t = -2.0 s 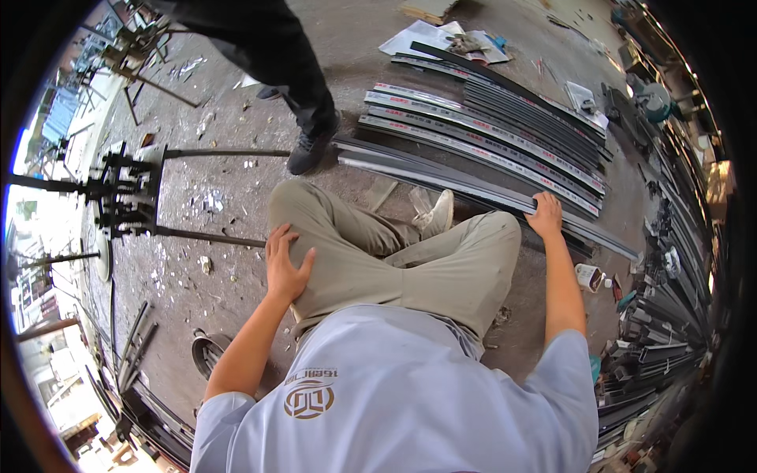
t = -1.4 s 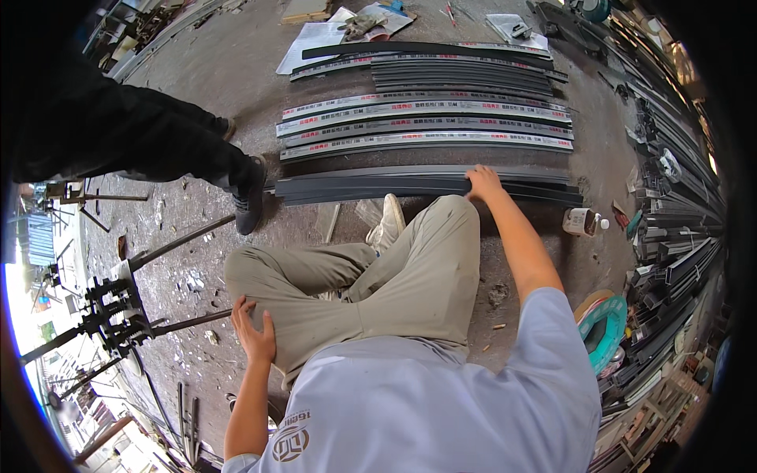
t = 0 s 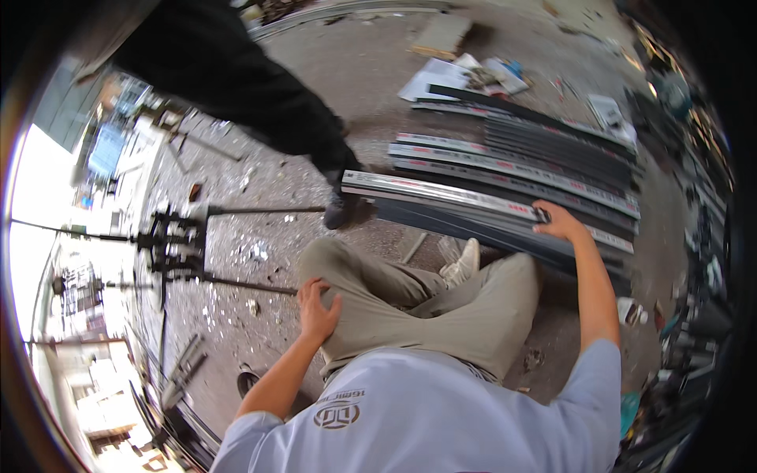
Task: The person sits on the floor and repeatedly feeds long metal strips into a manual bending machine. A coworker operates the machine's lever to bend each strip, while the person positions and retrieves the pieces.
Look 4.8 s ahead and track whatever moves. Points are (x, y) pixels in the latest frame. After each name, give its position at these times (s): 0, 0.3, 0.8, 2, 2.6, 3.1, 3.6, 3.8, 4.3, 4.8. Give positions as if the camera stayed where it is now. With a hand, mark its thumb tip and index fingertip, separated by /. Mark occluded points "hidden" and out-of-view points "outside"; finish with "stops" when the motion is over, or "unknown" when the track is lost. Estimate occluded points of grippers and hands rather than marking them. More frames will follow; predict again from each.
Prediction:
long metal strip with white label film: (487, 203) (417, 215) (350, 230) (322, 231) (338, 246) (364, 260) (363, 257) (362, 257) (361, 256) (329, 224)
left hand: (338, 297)/(327, 286) (388, 251)/(388, 239) (271, 219)/(281, 220) (245, 221)/(257, 222) (264, 232)/(275, 234) (306, 243)/(313, 247) (310, 243)/(314, 247) (307, 243)/(312, 247) (307, 241)/(313, 245) (273, 217)/(286, 220)
right hand: (537, 232)/(535, 206) (503, 244)/(498, 215) (522, 279)/(526, 246) (534, 277)/(551, 264) (543, 291)/(558, 279) (543, 302)/(559, 292) (552, 305)/(565, 294) (556, 306)/(570, 294) (555, 303)/(570, 294) (553, 276)/(569, 266)

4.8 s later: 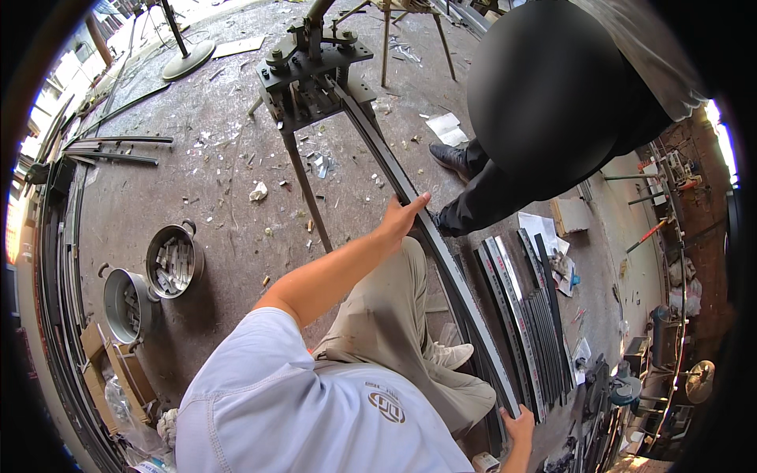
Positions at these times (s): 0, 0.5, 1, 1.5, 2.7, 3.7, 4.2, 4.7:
long metal strip with white label film: (439, 246) (438, 241) (434, 228) (430, 233) (421, 242) (423, 233) (437, 230) (438, 231)
left hand: (425, 195)/(413, 200) (421, 186)/(408, 190) (403, 167)/(407, 181) (414, 240)/(415, 247) (420, 255)/(419, 246) (428, 259)/(425, 248) stops
right hand: (502, 411)/(513, 413) (505, 403)/(515, 405) (504, 385)/(517, 388) (498, 383)/(510, 386) (493, 381)/(507, 388) (500, 382)/(515, 387) (505, 385)/(518, 388) (498, 385)/(512, 388)

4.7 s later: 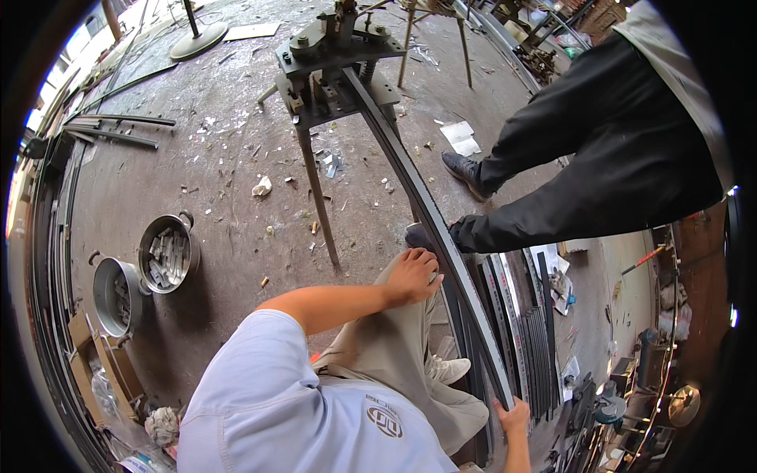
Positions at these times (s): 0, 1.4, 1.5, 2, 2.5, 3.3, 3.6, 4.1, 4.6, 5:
long metal strip with white label film: (446, 244) (447, 243) (445, 240) (448, 243) (454, 258) (434, 262) (422, 270) (423, 264) (420, 255) (423, 252)
left hand: (439, 278)/(434, 268) (411, 154)/(409, 164) (412, 155)/(406, 163) (415, 154)/(411, 161) (443, 208)/(432, 211) (426, 205)/(412, 207) (415, 213)/(404, 216) (414, 207)/(402, 211) (402, 190)/(391, 195) (403, 185)/(392, 189)
right hand: (494, 401)/(507, 405) (500, 401)/(512, 404) (500, 401)/(512, 403) (500, 400)/(513, 402) (505, 423)/(516, 426) (481, 426)/(493, 429) (479, 432)/(493, 435) (486, 430)/(499, 431) (488, 422)/(502, 426) (490, 419)/(503, 423)

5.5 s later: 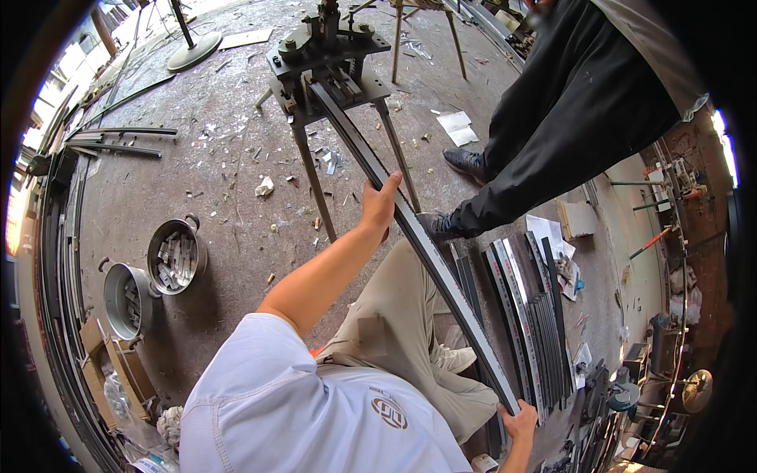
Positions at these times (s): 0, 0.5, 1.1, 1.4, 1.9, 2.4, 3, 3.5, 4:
long metal strip with white label film: (422, 242) (422, 244) (423, 244) (423, 243) (422, 243) (422, 248) (515, 280) (622, 442) (582, 422)
left hand: (398, 175)/(389, 180) (397, 173)/(390, 181) (396, 174)/(388, 182) (396, 174)/(389, 182) (395, 173)/(388, 180) (397, 180)/(389, 187) (526, 340)/(523, 325) (474, 319)/(471, 313) (458, 338)/(457, 336)
right hand: (499, 407)/(513, 411) (497, 407)/(513, 412) (497, 408)/(511, 410) (497, 408)/(511, 410) (497, 408)/(512, 411) (498, 411)/(513, 415) (542, 395)/(557, 380) (620, 437)/(621, 435) (614, 442)/(611, 435)

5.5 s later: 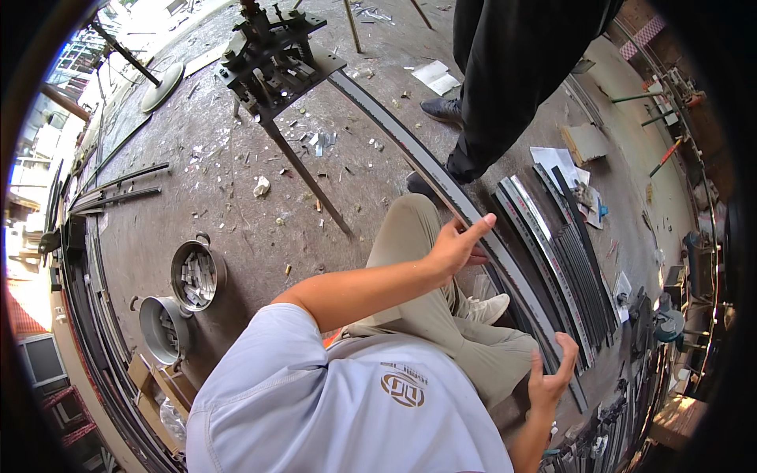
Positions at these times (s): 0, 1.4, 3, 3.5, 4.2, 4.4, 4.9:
long metal strip with white label film: (475, 225) (458, 194) (433, 190) (427, 184) (437, 185) (438, 179) (437, 174)
left hand: (491, 217)/(482, 225) (426, 145)/(427, 162) (451, 247)/(439, 213) (450, 245)/(438, 214) (448, 243)/(435, 214) (447, 236)/(436, 213) (364, 139)/(396, 146)
right hand: (536, 349)/(555, 334) (549, 334)/(567, 329) (523, 316)/(544, 318) (522, 317)/(543, 318) (531, 319)/(552, 321) stops

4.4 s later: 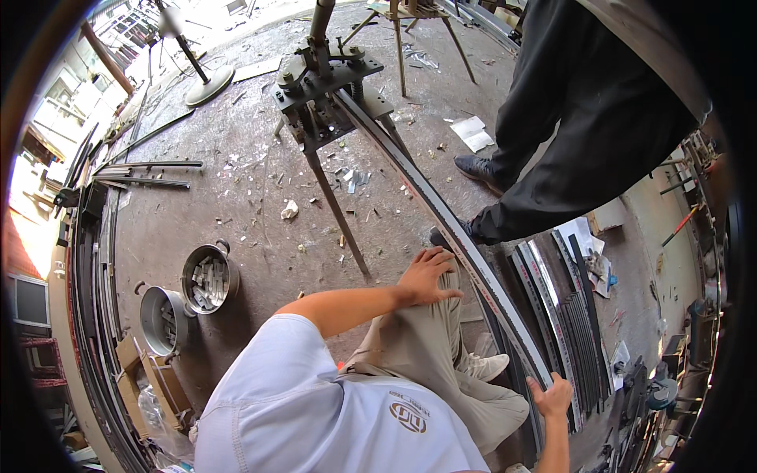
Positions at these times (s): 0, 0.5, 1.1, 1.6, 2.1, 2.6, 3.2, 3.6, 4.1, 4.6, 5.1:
long metal strip with white label film: (459, 235) (459, 232) (461, 236) (463, 236) (468, 239) (461, 278) (401, 278) (398, 270) stops
left hand: (460, 292)/(452, 268) (397, 187)/(425, 198) (420, 168)/(421, 178) (421, 169)/(422, 178) (435, 182)/(436, 190) (445, 242)/(439, 247) (352, 192)/(355, 202) (347, 181)/(350, 191) (337, 172)/(342, 183) stops
right hand: (528, 380)/(548, 382) (531, 379)/(551, 379) (527, 379)/(547, 380) (529, 377)/(549, 379) (534, 385)/(553, 386) (528, 429)/(544, 429) (490, 440)/(509, 437) (491, 435)/(511, 434) stops

